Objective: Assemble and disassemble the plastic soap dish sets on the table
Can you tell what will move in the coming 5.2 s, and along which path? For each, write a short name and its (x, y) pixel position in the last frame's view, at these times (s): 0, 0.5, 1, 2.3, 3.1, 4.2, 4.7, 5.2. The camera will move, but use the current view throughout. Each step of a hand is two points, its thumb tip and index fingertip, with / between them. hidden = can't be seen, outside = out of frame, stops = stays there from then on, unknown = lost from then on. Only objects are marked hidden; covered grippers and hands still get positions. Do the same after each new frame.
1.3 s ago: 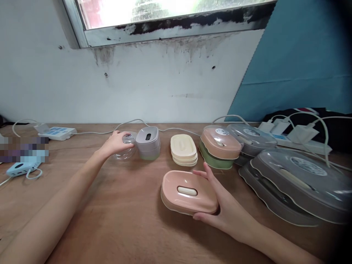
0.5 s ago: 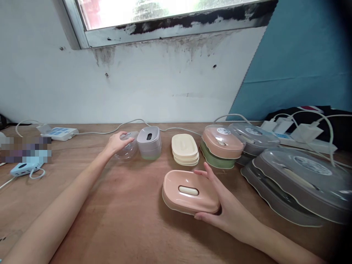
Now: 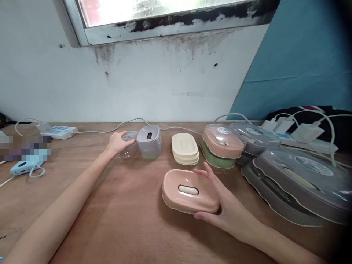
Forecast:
pink slotted soap dish insert: (190, 191) (191, 193) (197, 196) (153, 129) stops
cream soap dish base: (188, 190) (188, 191) (188, 191) (181, 194) (182, 141) (191, 141) (194, 141) (194, 141)
clear soap dish lid: (223, 136) (223, 136) (223, 136) (223, 136) (223, 136) (220, 133) (234, 135) (193, 189)
pink slotted soap dish insert: (223, 142) (223, 142) (223, 142) (223, 142) (223, 142) (216, 138) (228, 144) (190, 196)
cream soap dish base: hidden hidden hidden hidden hidden hidden (239, 143) (192, 196)
left hand: (133, 140)/(128, 132) (135, 151)/(127, 138) (179, 221)/(196, 178) (162, 129)/(146, 129) (182, 148)/(177, 140) (190, 153)/(183, 139) (181, 165)/(181, 140) (181, 211)/(194, 175)
right hand: (196, 208)/(205, 163) (196, 212)/(195, 167) (197, 217)/(194, 168) (196, 219)/(187, 188) (180, 154)/(189, 150) (210, 142)/(227, 128) (229, 160)/(237, 128) (207, 216)/(208, 164)

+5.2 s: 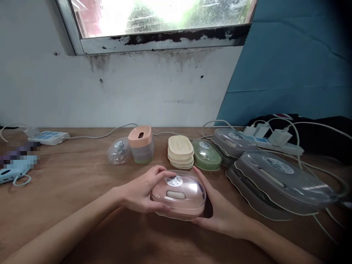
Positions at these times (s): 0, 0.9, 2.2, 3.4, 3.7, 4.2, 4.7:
clear soap dish lid: (178, 189) (118, 145) stops
pink slotted soap dish insert: (178, 197) (176, 197) (160, 129) (167, 134) (158, 142) (158, 183) (167, 153)
cream soap dish base: (176, 195) (176, 195) (194, 135) (183, 142) (183, 142) (180, 141) (196, 140)
stack of cream soap dish bases: (181, 158) (181, 158) (181, 158) (181, 158) (181, 158) (176, 156) (190, 156)
clear soap dish lid: (206, 150) (206, 150) hidden (205, 147) (210, 176) (209, 234) (209, 234)
green slotted soap dish insert: (206, 156) (206, 156) hidden (202, 153) (209, 187) (207, 246) (207, 246)
left hand: (169, 211)/(181, 177) (142, 152)/(133, 127) (166, 129)/(152, 127) (173, 137)/(160, 136) (165, 154)/(153, 156) (154, 210)/(157, 186) (171, 170)/(168, 162)
right hand: (194, 216)/(194, 166) (192, 223)/(186, 173) (186, 144)/(198, 138) (197, 160)/(200, 147) (202, 203)/(200, 178) (171, 163)/(167, 150) (189, 162)/(180, 147)

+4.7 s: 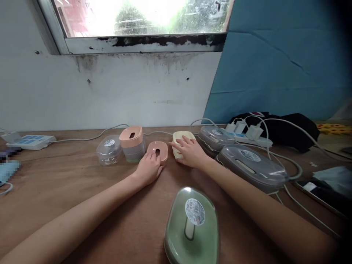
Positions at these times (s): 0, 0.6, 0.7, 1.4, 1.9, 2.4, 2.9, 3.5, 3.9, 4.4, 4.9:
cream soap dish base: (183, 138) (178, 138) stops
clear soap dish lid: (193, 219) (193, 219) (193, 219) (193, 219) (193, 219) (172, 183) (104, 118) (111, 142) stops
green slotted soap dish insert: (192, 230) (192, 230) (192, 230) (192, 230) (192, 230) (171, 190) (168, 191) (168, 194) (171, 193) (152, 146) (159, 137)
cream soap dish base: (190, 229) (190, 229) (190, 229) (190, 229) (190, 229) (169, 188) (166, 190) (166, 192) (166, 192) (161, 192) (161, 192)
left hand: (162, 166)/(159, 160) (162, 161)/(159, 156) (162, 161)/(159, 156) (171, 161)/(170, 145) (155, 183)/(159, 166) (165, 211)/(168, 169) (113, 134)/(99, 113) (120, 146)/(103, 128) (168, 224)/(172, 184) (155, 157)/(150, 144) (168, 145)/(154, 140)
right hand: (178, 159)/(170, 145) (176, 156)/(180, 142) (175, 157)/(179, 143) (178, 153)/(183, 142) outside/(179, 207) (181, 204)/(178, 157) (177, 207)/(171, 163) (178, 214)/(167, 176) (176, 216)/(170, 167) (173, 210)/(174, 160) (173, 214)/(169, 184)

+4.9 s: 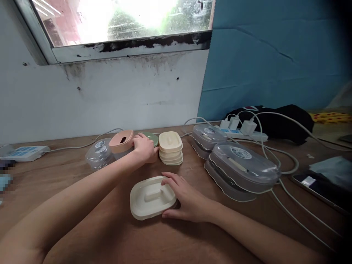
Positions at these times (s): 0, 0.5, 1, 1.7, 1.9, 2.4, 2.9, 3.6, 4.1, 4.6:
green slotted soap dish insert: (151, 140) (149, 142) (150, 139) (150, 143) (149, 145) (144, 148) stops
cream soap dish base: (153, 197) (153, 198) (153, 198) (153, 198) (157, 199) (185, 132) (185, 140) (185, 139) (187, 145) (189, 147)
left hand: (160, 148)/(146, 143) (156, 156)/(155, 150) (156, 149)/(155, 144) (156, 151)/(154, 148) (160, 153)/(152, 152) (150, 183)/(154, 182) (153, 192)/(157, 191) (155, 174)/(159, 170) (173, 159)/(172, 149) (172, 159)/(172, 149)
right hand: (164, 221)/(160, 188) (166, 217)/(158, 187) (166, 218)/(157, 187) (166, 218)/(157, 184) (170, 226)/(160, 184) (183, 136)/(193, 129) (179, 140)/(187, 142) (187, 146)/(191, 141) (186, 157)/(189, 151) unknown

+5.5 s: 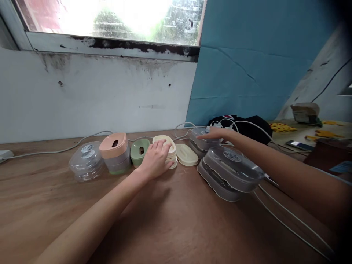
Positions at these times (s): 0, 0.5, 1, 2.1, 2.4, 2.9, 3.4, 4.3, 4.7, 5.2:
clear soap dish lid: (204, 135) (201, 123) (164, 202) (87, 154) stops
gray slotted soap dish insert: (203, 140) (200, 130) (163, 212) (159, 214) (164, 210) (144, 132) (143, 146) (139, 149) stops
cream soap dish base: hidden hidden (158, 209) (157, 210) (156, 208) (152, 215) (152, 215) (186, 146) (184, 146) (183, 150)
left hand: (172, 161)/(171, 146) (170, 159)/(168, 136) (151, 231)/(160, 175) (138, 191)/(134, 158) (158, 244)/(168, 188) (149, 141)/(139, 134) (152, 152)/(147, 148) (144, 164)/(148, 150) (145, 165)/(147, 152) (136, 162)/(146, 153)
right hand: (197, 137)/(207, 129) (196, 142)/(203, 119) (172, 229)/(165, 173) (176, 237)/(157, 195) (173, 233)/(163, 177) (172, 243)/(155, 206) (169, 248)/(168, 224) (182, 148)/(191, 145) (185, 155)/(186, 150) (188, 159)/(191, 152)

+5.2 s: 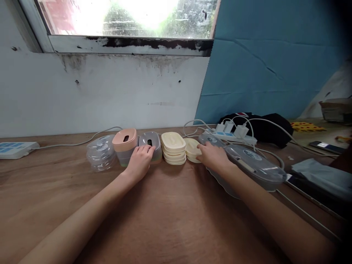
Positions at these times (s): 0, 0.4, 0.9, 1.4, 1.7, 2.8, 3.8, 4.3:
clear soap dish lid: (254, 161) (245, 160) (176, 195) (151, 161) (97, 127) (103, 143) (100, 145) (100, 145)
gray slotted soap dish insert: (253, 169) (245, 168) (180, 204) (168, 197) (169, 197) (169, 197) (167, 163) (155, 141)
left hand: (146, 156)/(155, 149) (154, 154)/(159, 146) (179, 228)/(188, 174) (154, 173)/(154, 145) (110, 129)/(94, 123) (111, 147)/(98, 138) (165, 173)/(163, 150) (162, 139)/(156, 137)
right hand: (197, 156)/(200, 149) (236, 167)/(240, 149) (183, 225)/(172, 180) (179, 221)/(170, 186) (178, 220)/(170, 191) (178, 219)/(170, 192) (178, 219)/(183, 165) (182, 226)/(169, 190)

